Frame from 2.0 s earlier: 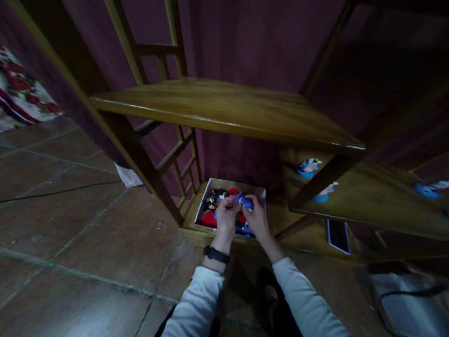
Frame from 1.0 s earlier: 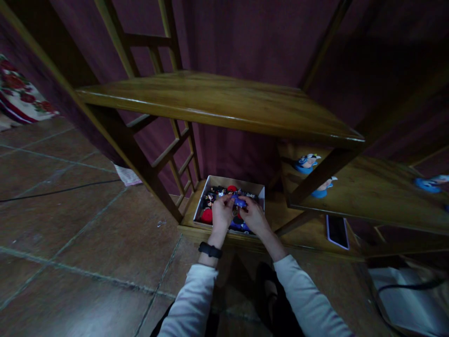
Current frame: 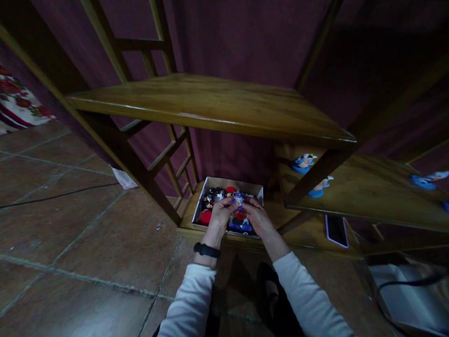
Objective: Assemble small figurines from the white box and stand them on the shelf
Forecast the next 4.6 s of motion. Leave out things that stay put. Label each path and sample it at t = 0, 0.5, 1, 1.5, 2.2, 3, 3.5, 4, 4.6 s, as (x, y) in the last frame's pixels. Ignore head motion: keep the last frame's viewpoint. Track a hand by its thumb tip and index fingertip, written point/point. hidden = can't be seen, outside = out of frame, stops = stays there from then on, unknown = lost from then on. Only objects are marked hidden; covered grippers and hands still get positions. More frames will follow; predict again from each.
left hand: (241, 204)/(238, 200) (243, 203)/(241, 202) (240, 203)/(237, 200) (236, 204)/(233, 202) (235, 204)/(232, 201) (237, 202)/(236, 199) (236, 205)/(236, 202) (232, 208)/(230, 204) (242, 215)/(237, 209)

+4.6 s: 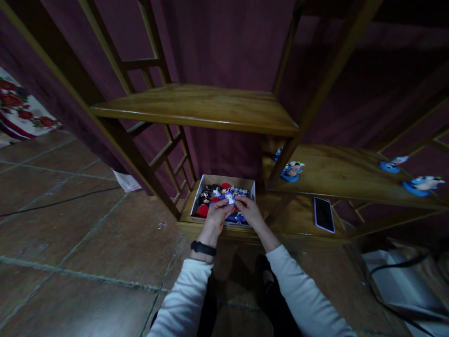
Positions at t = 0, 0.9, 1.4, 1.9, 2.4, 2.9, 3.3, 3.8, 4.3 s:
purple and white figurine with round base: (231, 199) (247, 255) (244, 262) (250, 255) (247, 256) stops
left hand: (234, 205)/(230, 201) (260, 276)/(252, 260) (256, 278)/(247, 264) (250, 264)/(247, 257) (244, 258)/(241, 255) (243, 265)/(237, 251) (242, 258)/(240, 248) (240, 258)/(242, 255) (244, 261)/(244, 253)
right hand: (236, 202)/(233, 198) (255, 263)/(248, 252) (250, 271)/(243, 260) (259, 259)/(256, 255) (254, 258)/(252, 251) (257, 265)/(256, 250) (256, 264)/(251, 250) (254, 267)/(251, 253) (257, 267)/(253, 254)

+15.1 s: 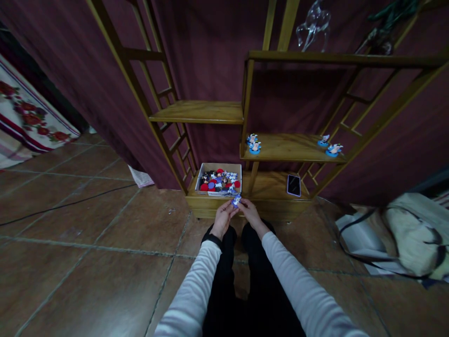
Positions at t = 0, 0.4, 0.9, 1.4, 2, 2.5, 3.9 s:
purple and white figurine with round base: (236, 200) (237, 200) (236, 199) (235, 198) (237, 200) (245, 203) (272, 144)
left hand: (235, 205)/(235, 201) (235, 207)/(232, 199) (233, 205)/(232, 200) (233, 204)/(233, 201) (235, 205)/(234, 200) (243, 209)/(241, 201) (228, 200)/(229, 195)
right hand: (238, 204)/(238, 201) (239, 204)/(236, 201) (238, 205)/(237, 200) (237, 206)/(237, 200) (238, 205)/(236, 201) (245, 205)/(245, 202) (271, 147)/(273, 145)

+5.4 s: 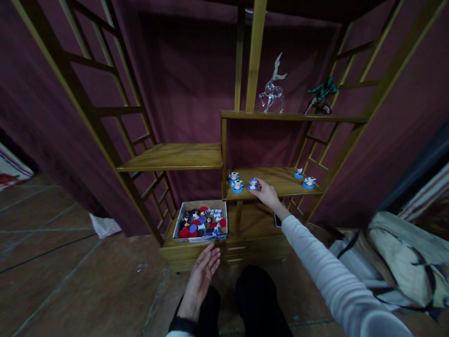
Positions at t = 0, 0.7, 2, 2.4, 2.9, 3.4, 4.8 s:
left hand: (212, 255)/(212, 245) (208, 257)/(210, 247) (180, 218)/(177, 214) (179, 213)/(177, 209) (179, 215)/(177, 210) (180, 215)/(178, 210) (204, 212)/(202, 213)
right hand: (252, 190)/(254, 179) (252, 191)/(255, 179) (218, 223)/(213, 225) (220, 230)/(214, 232) (210, 230)/(208, 233) (206, 236)/(204, 233) (209, 209)/(206, 208)

